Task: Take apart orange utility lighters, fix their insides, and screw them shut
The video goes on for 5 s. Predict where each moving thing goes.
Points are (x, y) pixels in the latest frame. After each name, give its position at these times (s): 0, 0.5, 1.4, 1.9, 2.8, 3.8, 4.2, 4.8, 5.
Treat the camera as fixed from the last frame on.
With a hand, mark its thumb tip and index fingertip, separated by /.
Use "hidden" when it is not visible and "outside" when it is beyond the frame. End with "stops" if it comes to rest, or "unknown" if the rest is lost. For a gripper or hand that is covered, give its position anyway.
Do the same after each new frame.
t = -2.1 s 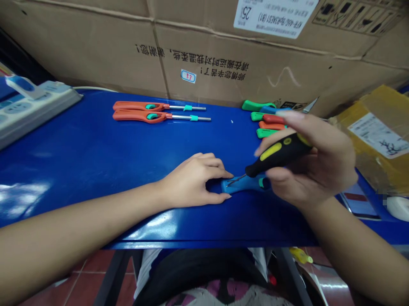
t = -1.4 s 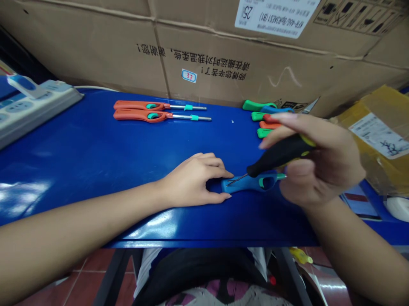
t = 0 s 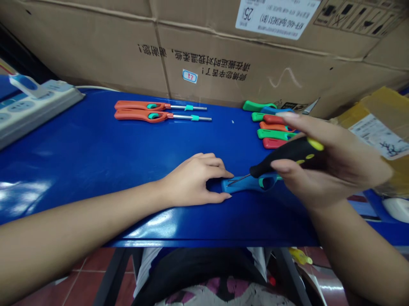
black and yellow screwdriver: (281, 156) (274, 150) (277, 155) (272, 156) (270, 159) (269, 161) (264, 164) (264, 162) (262, 167)
right hand: (270, 155)/(288, 115) (296, 147)/(280, 107) (269, 153)/(279, 119) (276, 168)/(292, 123) (260, 172)/(284, 133) (286, 173)/(276, 130) (276, 174)/(272, 132) (260, 172)/(264, 140) (280, 176)/(260, 146)

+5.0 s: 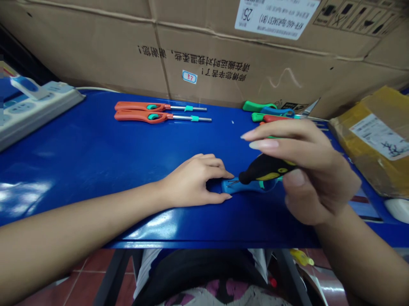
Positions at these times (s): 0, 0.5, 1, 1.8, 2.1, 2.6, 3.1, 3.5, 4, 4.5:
black and yellow screwdriver: (262, 168) (264, 164) (266, 164) (266, 165) (264, 163) (265, 167) (266, 164) (268, 162) (268, 158) (268, 168)
right hand: (280, 177)/(259, 147) (279, 168)/(260, 134) (252, 178)/(255, 150) (255, 176)/(262, 147) (265, 172)/(260, 140) (254, 181)/(252, 154) (264, 173)/(255, 144) (269, 173)/(257, 145) (277, 166)/(260, 126) (263, 183)/(263, 149)

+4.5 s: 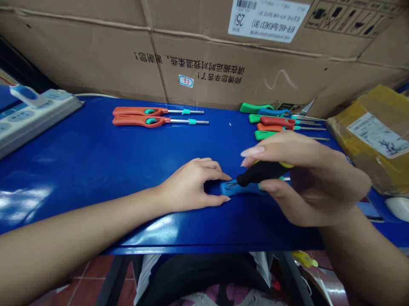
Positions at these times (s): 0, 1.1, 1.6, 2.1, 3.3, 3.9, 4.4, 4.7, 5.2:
black and yellow screwdriver: hidden hidden hidden (368, 149) (265, 134) (263, 147) (255, 137) stops
blue utility lighter: (246, 190) (234, 189) (240, 183) (239, 155) (181, 115) hidden hidden hidden hidden
orange utility lighter: (144, 121) (144, 121) (144, 121) (144, 121) (144, 121) hidden (251, 193) (238, 172) (233, 173)
left hand: (230, 199)/(232, 186) (229, 197)/(233, 187) (229, 194)/(231, 177) (242, 164)/(242, 154) (188, 124)/(189, 120) (240, 209)/(252, 183) (210, 186)/(212, 172) (206, 179)/(207, 167) (208, 181)/(208, 172)
right hand: (257, 187)/(252, 154) (236, 191)/(239, 161) (263, 149)/(281, 114) (274, 144)/(268, 128) (263, 117)/(259, 129) (250, 152)/(249, 150) (242, 154)/(239, 150) (231, 189)/(229, 168) (228, 185)/(232, 171)

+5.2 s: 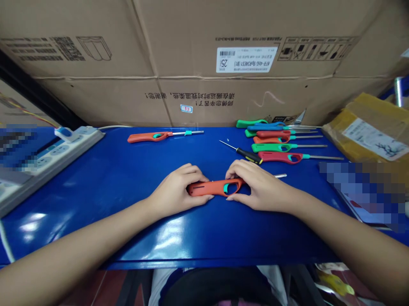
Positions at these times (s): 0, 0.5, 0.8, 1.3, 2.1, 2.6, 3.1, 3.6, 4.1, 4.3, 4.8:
left hand: (210, 195)/(209, 186) (210, 192)/(217, 179) (213, 196)/(218, 185) (214, 200)/(219, 188) (210, 188)/(217, 177) (210, 188)/(208, 186) (208, 183)/(210, 178) (209, 185)/(206, 181) (210, 185)/(208, 181) (211, 186)/(210, 181) (213, 193)/(205, 188)
right hand: (229, 197)/(231, 184) (230, 183)/(231, 184) (233, 186)/(232, 184) (229, 187)/(224, 183) (231, 184)/(225, 182) (233, 188)/(227, 188) (231, 185)/(222, 184) (231, 185)/(221, 180) (228, 188)/(221, 186) (227, 193)/(224, 190) (230, 196)/(227, 196)

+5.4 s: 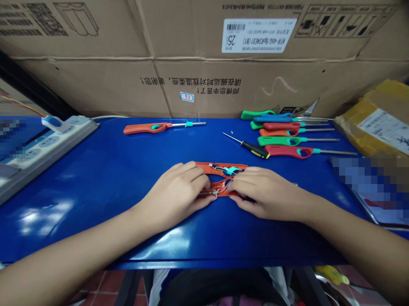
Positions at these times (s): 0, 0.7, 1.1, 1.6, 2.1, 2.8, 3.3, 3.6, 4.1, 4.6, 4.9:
orange utility lighter: (221, 190) (219, 192) (219, 192) (218, 196) (220, 203) stops
orange lighter casing half: (219, 168) (219, 168) (219, 168) (219, 168) (219, 168) (219, 168) (213, 176) stops
clear lighter gas tank: (208, 192) (206, 196) (204, 197) (197, 175) (204, 181) (204, 189) (205, 190) (205, 189) (203, 188) (208, 189) (209, 189)
metal lighter nozzle with teal collar: hidden hidden hidden hidden hidden (251, 183) (294, 181) (301, 183) (291, 214) hidden hidden
teal lighter trigger: (231, 170) (231, 170) (231, 170) (231, 170) (231, 170) (243, 167) (245, 175) (247, 179) stops
left hand: (215, 196)/(205, 192) (210, 199)/(200, 197) (208, 198)/(198, 199) (209, 177)/(207, 174) (211, 185)/(216, 181) (211, 188)/(215, 186) (212, 185)/(209, 180) (213, 190)/(211, 185) (211, 190)/(210, 186) (218, 191)/(215, 189) (219, 193)/(218, 190)
right hand: (234, 198)/(232, 198) (233, 200)/(232, 200) (233, 202)/(234, 202) (234, 200)/(234, 197) (236, 171)/(235, 170) (255, 165)/(256, 167) (230, 186)/(232, 185) (239, 180)/(241, 182) (237, 180)/(236, 180) (232, 192)/(230, 192) (234, 191)/(231, 193)

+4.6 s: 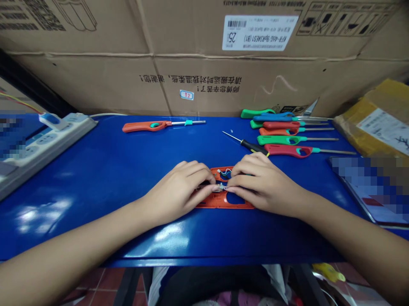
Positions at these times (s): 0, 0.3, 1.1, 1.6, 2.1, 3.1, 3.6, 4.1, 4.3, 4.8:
orange lighter casing half: (216, 173) (216, 173) (216, 173) (216, 173) (218, 172) (220, 166) (223, 165) (224, 165) (223, 166) (224, 162)
clear lighter gas tank: (208, 187) (209, 187) (209, 195) (204, 190) stops
small black igniter with wires: (224, 173) (224, 173) (224, 173) (224, 173) (224, 173) (236, 167) (234, 163) (234, 161) (234, 164) (232, 168)
left hand: (218, 190)/(215, 188) (218, 191)/(218, 189) (218, 200)/(214, 197) (209, 194)/(210, 190) (212, 191)/(211, 181) (213, 197)/(219, 175) (214, 192)/(224, 172) stops
right hand: (232, 190)/(230, 190) (234, 190)/(231, 192) (236, 196)/(236, 203) (238, 191)/(232, 187) (247, 177)/(249, 180) (249, 167)/(249, 169) (250, 162)/(245, 166) (250, 160)/(242, 162) (249, 161)/(241, 164) (246, 166)/(241, 169)

